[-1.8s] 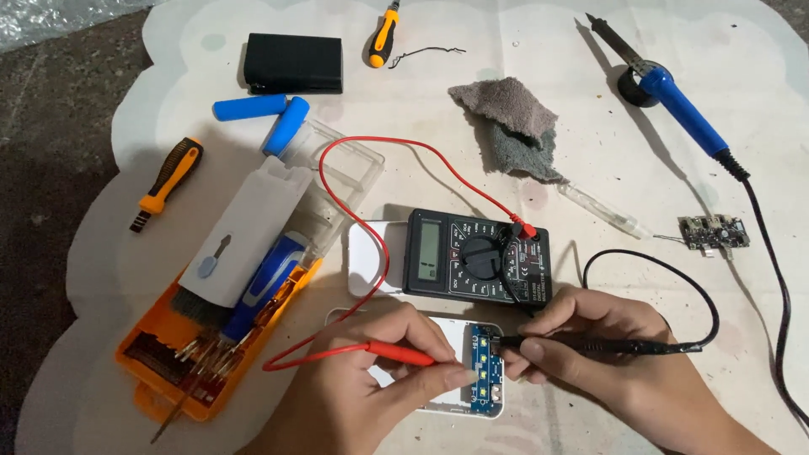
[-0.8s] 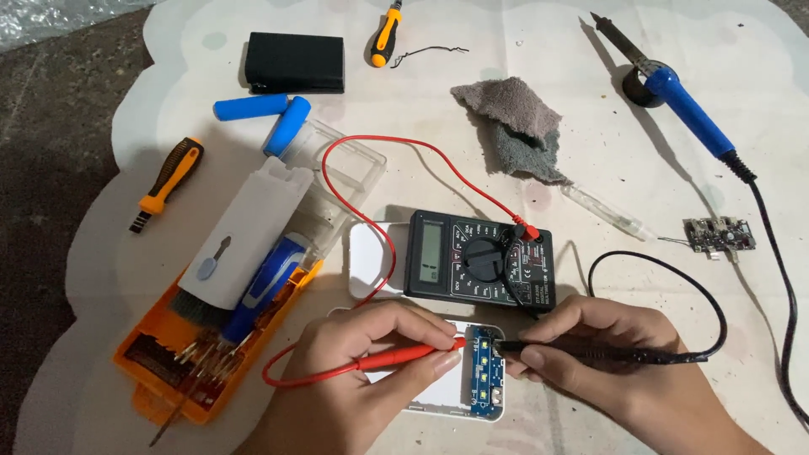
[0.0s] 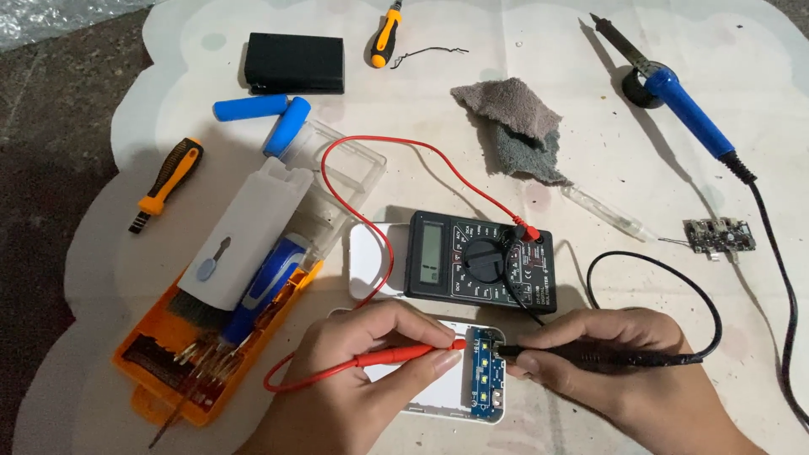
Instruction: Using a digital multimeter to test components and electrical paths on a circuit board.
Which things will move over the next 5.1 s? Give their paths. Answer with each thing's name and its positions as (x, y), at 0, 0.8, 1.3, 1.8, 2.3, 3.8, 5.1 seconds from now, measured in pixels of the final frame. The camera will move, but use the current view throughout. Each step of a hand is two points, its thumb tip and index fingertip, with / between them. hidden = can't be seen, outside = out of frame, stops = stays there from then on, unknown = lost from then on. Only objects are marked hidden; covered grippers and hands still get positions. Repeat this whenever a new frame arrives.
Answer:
white power bank case with blue circuit board: (423, 367) (423, 367) (423, 367) (423, 367) (423, 367) (423, 367) (411, 353)
left hand: (448, 359)/(445, 351) (445, 353)/(443, 355) (446, 353)/(442, 356) (447, 353)/(445, 354) (447, 350)/(447, 351) (445, 352)/(446, 353) (449, 361)/(438, 369)
right hand: (517, 372)/(505, 350) (516, 362)/(511, 357) (515, 362)/(513, 359) (517, 364)/(516, 364) (517, 361)/(514, 355) (515, 362)/(515, 358) (521, 374)/(521, 366)

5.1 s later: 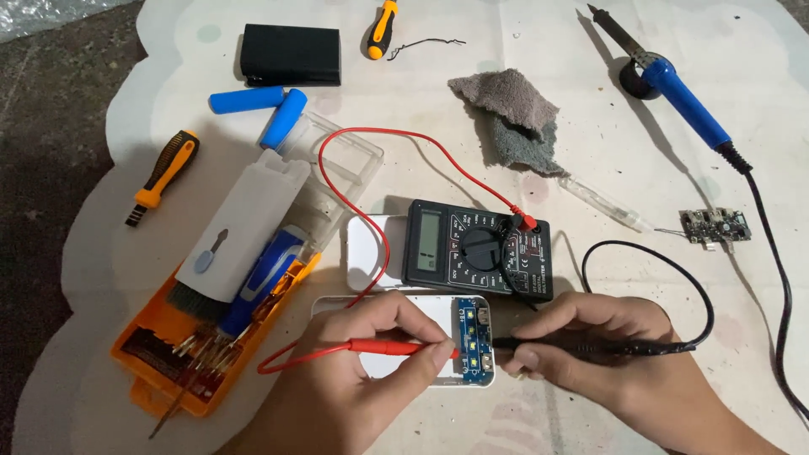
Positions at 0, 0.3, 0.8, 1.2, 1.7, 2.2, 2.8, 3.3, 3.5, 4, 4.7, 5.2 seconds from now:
red multimeter probe: (396, 348) (396, 354) (397, 355) (397, 354) (398, 353) (400, 353) (397, 354) (398, 354) (398, 355) (397, 349) (438, 346) (468, 363)
black multimeter probe: (583, 346) (581, 359) (580, 359) (579, 359) (578, 360) (577, 361) (578, 362) (577, 361) (576, 361) (583, 371) (542, 403) (537, 414)
left hand: (445, 348)/(434, 357) (442, 358)/(429, 368) (442, 358)/(427, 369) (437, 362)/(427, 375) (442, 358)/(425, 371) (442, 357)/(426, 373) (442, 358)/(426, 373) (441, 358)/(426, 369) (440, 359)/(425, 374) (451, 345)/(432, 360) (469, 383)/(488, 313) (490, 399)/(466, 399)
right hand: (517, 362)/(517, 355) (512, 375)/(510, 357) (509, 378)/(507, 365) (508, 376)/(507, 366) (510, 378)/(509, 365) (510, 378)/(507, 362) (509, 379)/(506, 363) (510, 377)/(504, 363) (510, 377)/(504, 363) (520, 387)/(515, 371) outside/(471, 424) outside

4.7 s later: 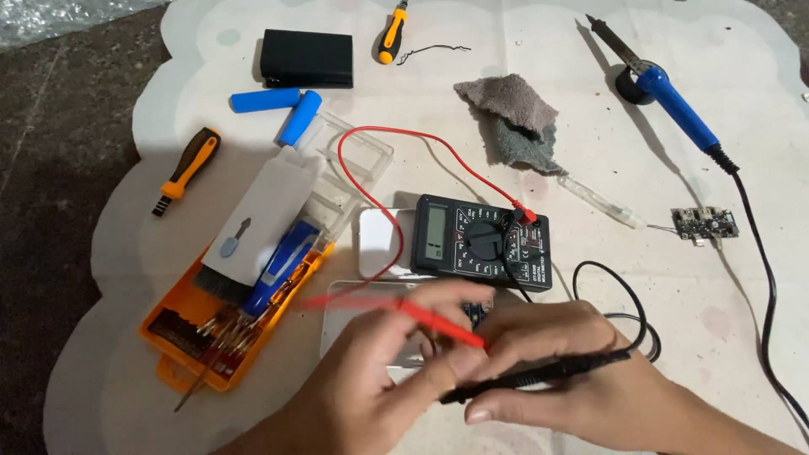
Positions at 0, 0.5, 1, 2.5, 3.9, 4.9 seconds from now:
red multimeter probe: (440, 325) (467, 341) (476, 338) (687, 421) (558, 320) (559, 316)
black multimeter probe: (533, 375) (529, 384) (539, 371) hidden (380, 331) (391, 333)
left hand: (468, 356)/(486, 296) (487, 373)/(465, 375) (481, 454)/(479, 401) outside/(1, 224) (441, 335)/(441, 334) (442, 339)/(423, 352)
right hand: (469, 422)/(469, 395) (483, 433)/(481, 426) (471, 428)/(493, 410) (592, 390)/(632, 395) (525, 324)/(503, 329) (530, 320)/(515, 331)

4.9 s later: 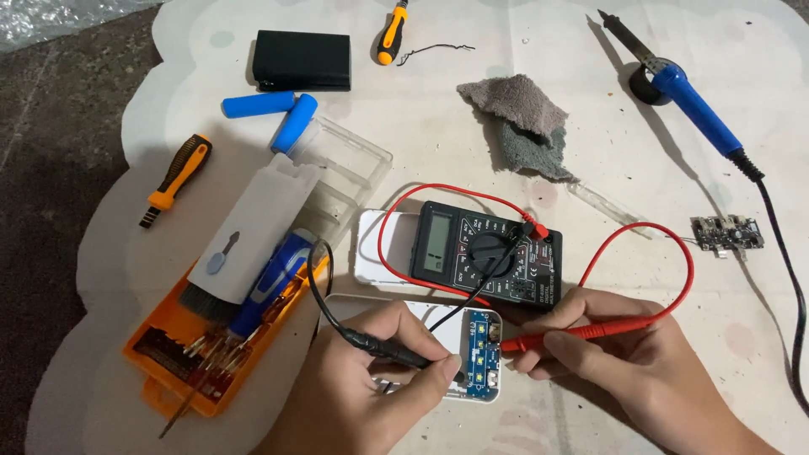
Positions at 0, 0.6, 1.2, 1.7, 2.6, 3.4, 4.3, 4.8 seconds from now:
red multimeter probe: (579, 334) (580, 341) (581, 351) stops
right hand: (546, 337)/(531, 349) (545, 342)/(538, 354) (541, 354)/(528, 363) (540, 350)/(530, 361) (544, 357)/(538, 371) stops

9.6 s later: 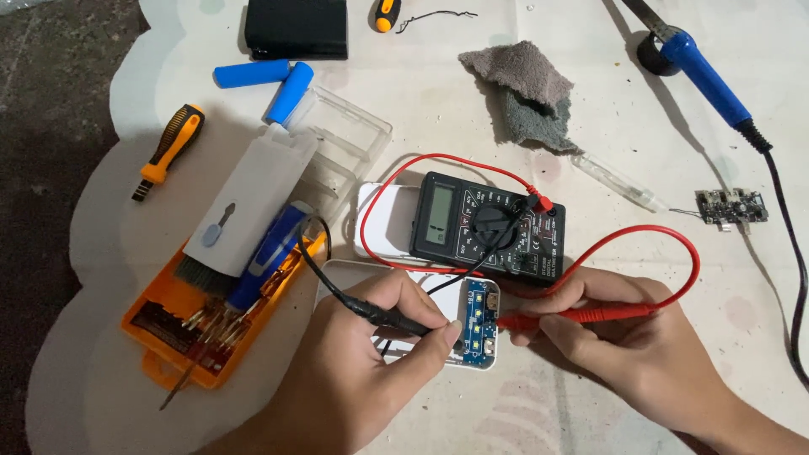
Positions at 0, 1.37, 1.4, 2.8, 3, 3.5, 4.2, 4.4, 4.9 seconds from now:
black multimeter probe: (396, 321) (397, 321) (397, 321) (398, 319) (397, 319) (397, 320) (408, 331) (410, 348) (411, 353)
left hand: (455, 329)/(432, 340) (454, 329)/(432, 340) (454, 329)/(432, 340) (454, 328)/(434, 337) (454, 329)/(435, 337) (453, 328)/(433, 338) (469, 342)/(455, 333) (475, 344)/(455, 345) (475, 340)/(448, 350)

